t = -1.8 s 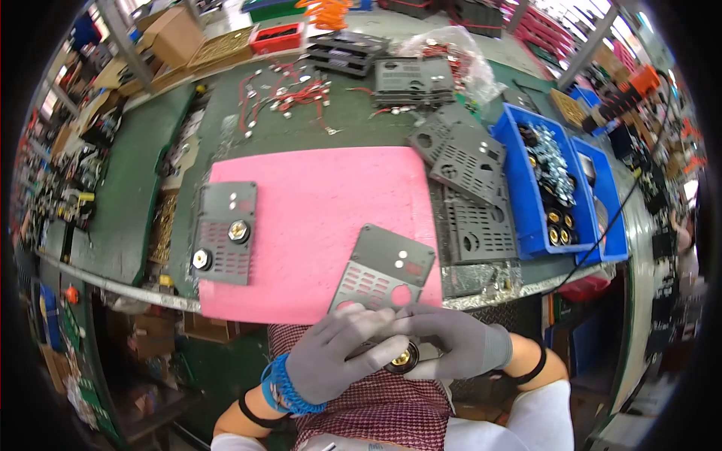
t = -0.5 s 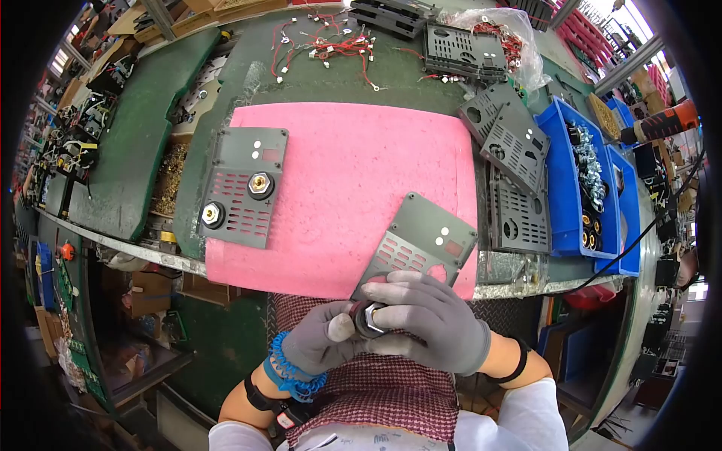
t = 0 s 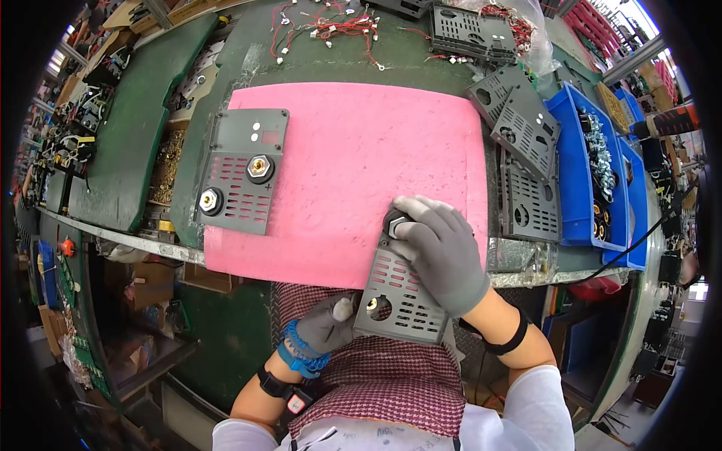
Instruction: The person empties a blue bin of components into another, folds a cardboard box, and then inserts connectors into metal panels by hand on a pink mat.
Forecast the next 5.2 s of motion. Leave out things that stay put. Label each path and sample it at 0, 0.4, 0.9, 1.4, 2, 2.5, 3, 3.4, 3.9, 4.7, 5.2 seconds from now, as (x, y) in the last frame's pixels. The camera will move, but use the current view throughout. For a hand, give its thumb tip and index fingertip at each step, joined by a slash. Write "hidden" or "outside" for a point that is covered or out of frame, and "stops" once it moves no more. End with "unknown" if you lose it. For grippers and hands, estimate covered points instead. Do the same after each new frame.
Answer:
grey slotted metal panel: (410, 276) (412, 280) (412, 271) (417, 264) (417, 262) (420, 260) (424, 256) (428, 260) (399, 256) (384, 225) (384, 225)
black and brass socket connector: (371, 306) (378, 312) (379, 303) (379, 300) (382, 297) (384, 296) (383, 295) (382, 296) (354, 283) (339, 240) (339, 240)
hex nut with black collar: (398, 227) (399, 225) (395, 279) (380, 299) (382, 297) (384, 296) (385, 295) (396, 296) (354, 283) (339, 240) (339, 240)
black and brass socket connector: hidden hidden hidden hidden hidden hidden hidden hidden hidden (435, 297) (354, 287)
left hand: (348, 297)/(387, 292) (350, 304)/(388, 301) (354, 302)/(395, 299) (355, 295)/(396, 299) (360, 294)/(397, 295) (361, 291)/(399, 292) (367, 299)/(407, 298) (369, 288)/(394, 267) (335, 314)/(355, 276) (377, 319)/(397, 306) (354, 318)/(346, 286)
right hand: (399, 244)/(405, 230) (398, 247)/(404, 227) (402, 301)/(401, 275) (401, 316)/(386, 302) (393, 320)/(385, 299) (398, 323)/(388, 296) (393, 312)/(381, 289) (402, 330)/(413, 304) (592, 174)/(600, 167) (440, 323)/(449, 248) (371, 311)/(364, 267)

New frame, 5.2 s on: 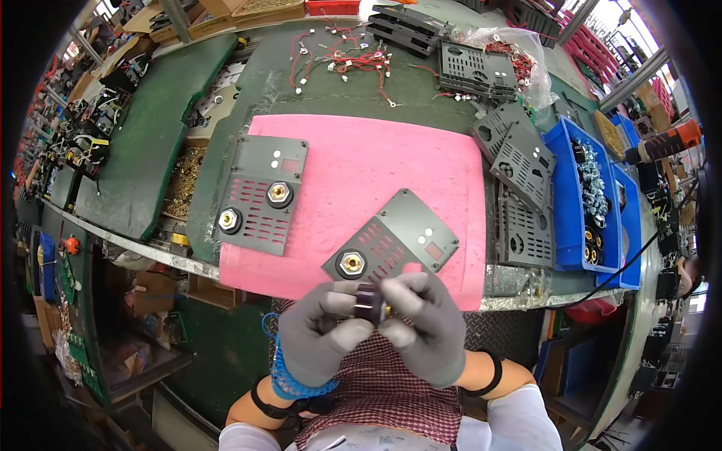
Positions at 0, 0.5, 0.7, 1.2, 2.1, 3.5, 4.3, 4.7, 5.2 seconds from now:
grey slotted metal panel: (390, 250) (390, 250) (390, 250) (390, 250) (357, 311) (359, 297) (362, 295) (360, 297) (368, 290)
black and brass socket connector: (351, 264) (351, 264) (351, 264) (351, 264) (314, 323) (315, 303) (317, 294) (317, 297) (324, 290)
hex nut with black collar: (351, 264) (351, 264) (351, 264) (351, 264) (314, 323) (315, 303) (317, 294) (317, 297) (324, 290)
black and brass socket connector: (368, 304) (364, 330) (374, 329) (353, 335) (376, 331) (377, 311) (382, 313) (389, 309) (387, 307)
hex nut with black collar: (378, 307) (366, 332) (377, 330) (402, 304) (390, 290) (378, 309) (382, 309) (389, 309) (389, 305)
left hand: (367, 331)/(360, 303) (333, 315)/(381, 311) (338, 308)/(382, 305) (324, 313)/(365, 319) (379, 352)/(378, 306) (362, 306)/(380, 295) (396, 334)/(389, 294) (402, 336)/(395, 290) (373, 327)/(382, 299)
right hand: (382, 326)/(378, 287) (400, 318)/(396, 298) (394, 337)/(396, 315) (404, 320)/(413, 302) (393, 309)/(399, 293) (389, 335)/(380, 313) (393, 331)/(385, 306) (412, 298)/(411, 298) (397, 324)/(372, 296)

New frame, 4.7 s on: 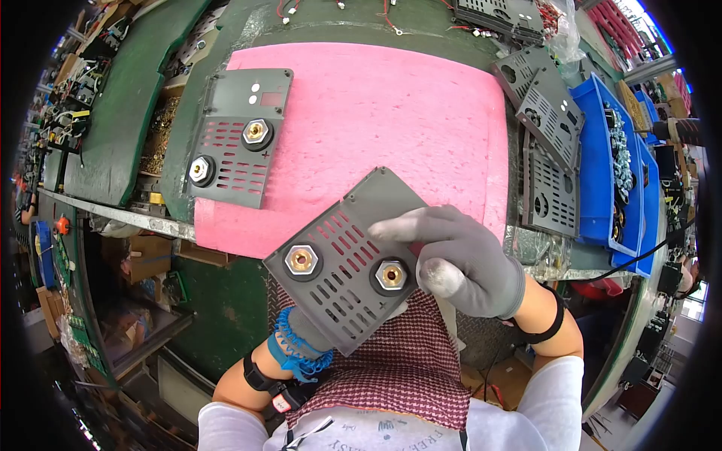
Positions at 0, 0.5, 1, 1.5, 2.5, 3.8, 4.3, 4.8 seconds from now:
grey slotted metal panel: (355, 259) (365, 253) (355, 241) (232, 136) (232, 130) stops
grey slotted metal panel: (551, 114) (551, 114) (548, 140) (455, 193) (429, 219) (389, 252) (389, 252) (400, 229)
black and brass socket connector: (301, 260) (308, 253) (288, 247) (188, 166) stops
hex nut with black collar: (301, 260) (308, 253) (288, 247) (188, 166) stops
black and brass socket connector: (390, 275) (387, 274) (380, 268) (246, 127) stops
hex nut with black collar: (390, 275) (390, 274) (380, 268) (246, 127) stops
black and brass socket connector: hidden hidden hidden hidden (631, 199) (369, 281) (370, 281) (351, 293)
hex nut with black collar: hidden hidden hidden hidden hidden (377, 283) (382, 280) (406, 200)
left hand: (404, 310)/(398, 251) (370, 299)/(382, 261) (292, 293)/(317, 277) (182, 186)/(210, 189) (372, 291)/(381, 273) (317, 301)/(357, 286) (320, 282)/(371, 278) (327, 294)/(357, 287)
right hand: (421, 272)/(419, 267) (400, 297)/(368, 263) (555, 160)/(561, 146) (456, 270)/(450, 253) (625, 225)/(642, 188) (440, 261)/(450, 246) (360, 344)/(374, 307) (406, 223)/(413, 207)

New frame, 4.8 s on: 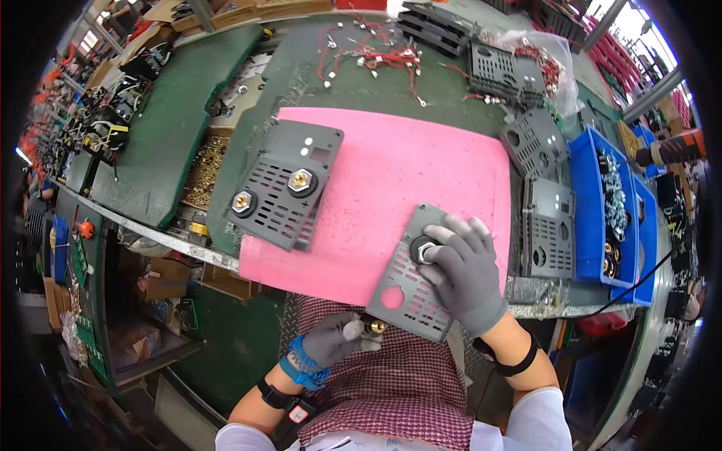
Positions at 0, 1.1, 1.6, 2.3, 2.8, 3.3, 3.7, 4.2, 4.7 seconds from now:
grey slotted metal panel: (421, 273) (422, 291) (427, 284) (431, 283) (430, 289) (433, 259) stops
black and brass socket connector: (375, 327) (387, 319) (393, 316) (394, 314) (398, 315) (398, 280) stops
hex nut with black collar: (425, 250) (388, 318) (393, 315) (395, 312) (398, 315) (398, 280) stops
black and brass socket connector: hidden hidden hidden hidden hidden hidden (610, 259) (417, 315) (394, 333)
hex nut with black collar: hidden hidden hidden hidden hidden hidden hidden (429, 315) (396, 337)
left hand: (356, 326)/(379, 323) (362, 312)/(401, 317) (369, 311)/(406, 313) (373, 307)/(407, 309) (373, 308)/(409, 305) (356, 316)/(380, 300) (371, 364)/(387, 338) (417, 346)/(411, 317) (370, 333)/(399, 327)
right hand: (425, 268)/(431, 256) (405, 338)/(396, 318) (407, 342)/(403, 320) (405, 324)/(396, 302) (443, 316)/(452, 303) (604, 267)/(614, 261) (600, 276)/(614, 242) (428, 329)/(430, 288) (443, 314)/(440, 301)

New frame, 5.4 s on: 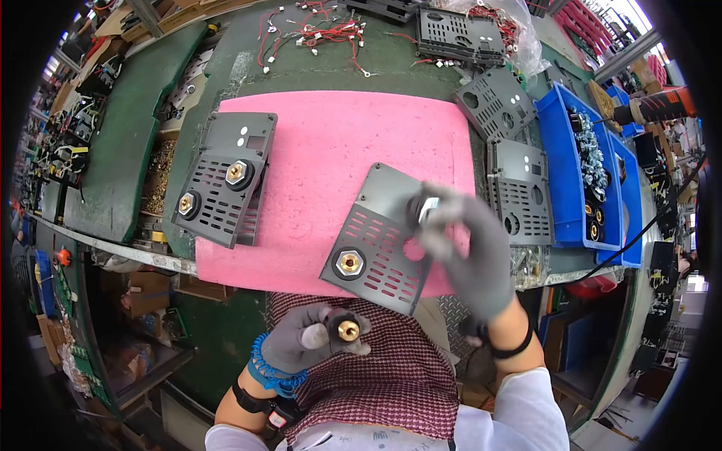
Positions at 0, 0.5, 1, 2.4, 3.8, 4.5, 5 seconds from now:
grey slotted metal panel: (384, 237) (342, 289) (344, 295) (352, 287) (359, 281) (214, 189) (237, 165)
black and brass socket connector: (349, 263) (296, 299) (300, 308) (307, 296) (316, 289) (168, 227) (200, 204)
hex nut with black collar: (349, 263) (296, 299) (300, 308) (307, 296) (316, 289) (168, 227) (200, 204)
black and brass socket connector: (345, 329) (366, 308) (371, 313) (378, 305) (387, 298) (230, 189) (255, 157)
hex nut with black collar: (425, 212) (386, 265) (379, 279) (377, 303) (387, 298) (230, 189) (255, 157)
left hand: (317, 330)/(352, 322) (369, 329)/(365, 286) (378, 339)/(368, 283) (379, 313)/(380, 274) (345, 326)/(363, 289) (168, 251)/(211, 238) (407, 322)/(391, 319)
right hand: (417, 248)/(428, 226) (385, 284)/(392, 266) (380, 307)/(384, 288) (391, 331)/(380, 302) (405, 291)/(393, 259) (590, 204)/(602, 194) (588, 206)/(598, 191)

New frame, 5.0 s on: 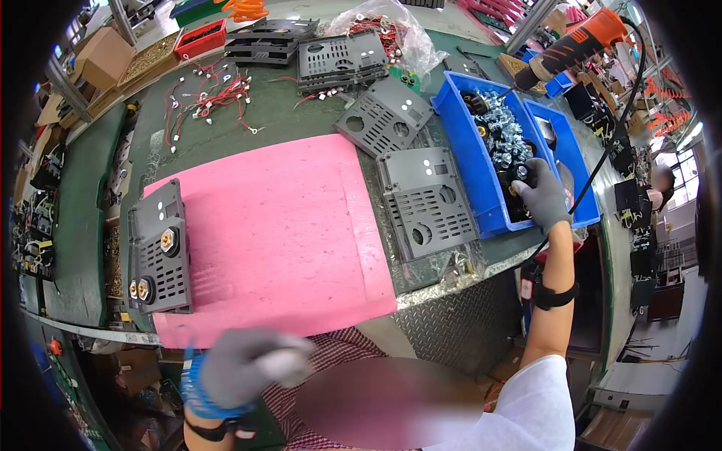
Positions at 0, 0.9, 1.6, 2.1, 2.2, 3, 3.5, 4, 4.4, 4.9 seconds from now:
grey slotted metal panel: (429, 201) (314, 263) (303, 295) (289, 287) (289, 287) (289, 287) (289, 287) (289, 290) (301, 332) (295, 333)
grey slotted metal panel: hidden (302, 259) (301, 273) (288, 263) stops
black and brass socket connector: hidden (553, 165) (524, 181) (281, 343) (277, 344) (265, 368) (268, 367) (279, 354) (282, 365) (274, 358)
hex nut with black collar: hidden hidden hidden hidden (289, 342) (270, 370) (274, 368) (272, 261) (272, 306) (269, 306)
left hand: (296, 359)/(300, 355) (295, 339)/(296, 324) (270, 367)/(276, 358) (295, 372)/(275, 346) (291, 377)/(268, 348) (243, 372)/(279, 359) (236, 364)/(290, 343) (254, 359)/(288, 350) (249, 363)/(296, 355) (226, 363)/(295, 353)
right hand: (513, 184)/(522, 165) (546, 167)/(550, 152) (518, 193)/(530, 159) (299, 364)/(280, 305) (292, 362)/(281, 316) (281, 395)/(265, 368) (283, 393)/(266, 371) (282, 277)/(281, 259) (283, 322)/(273, 306) (281, 336)/(278, 313)

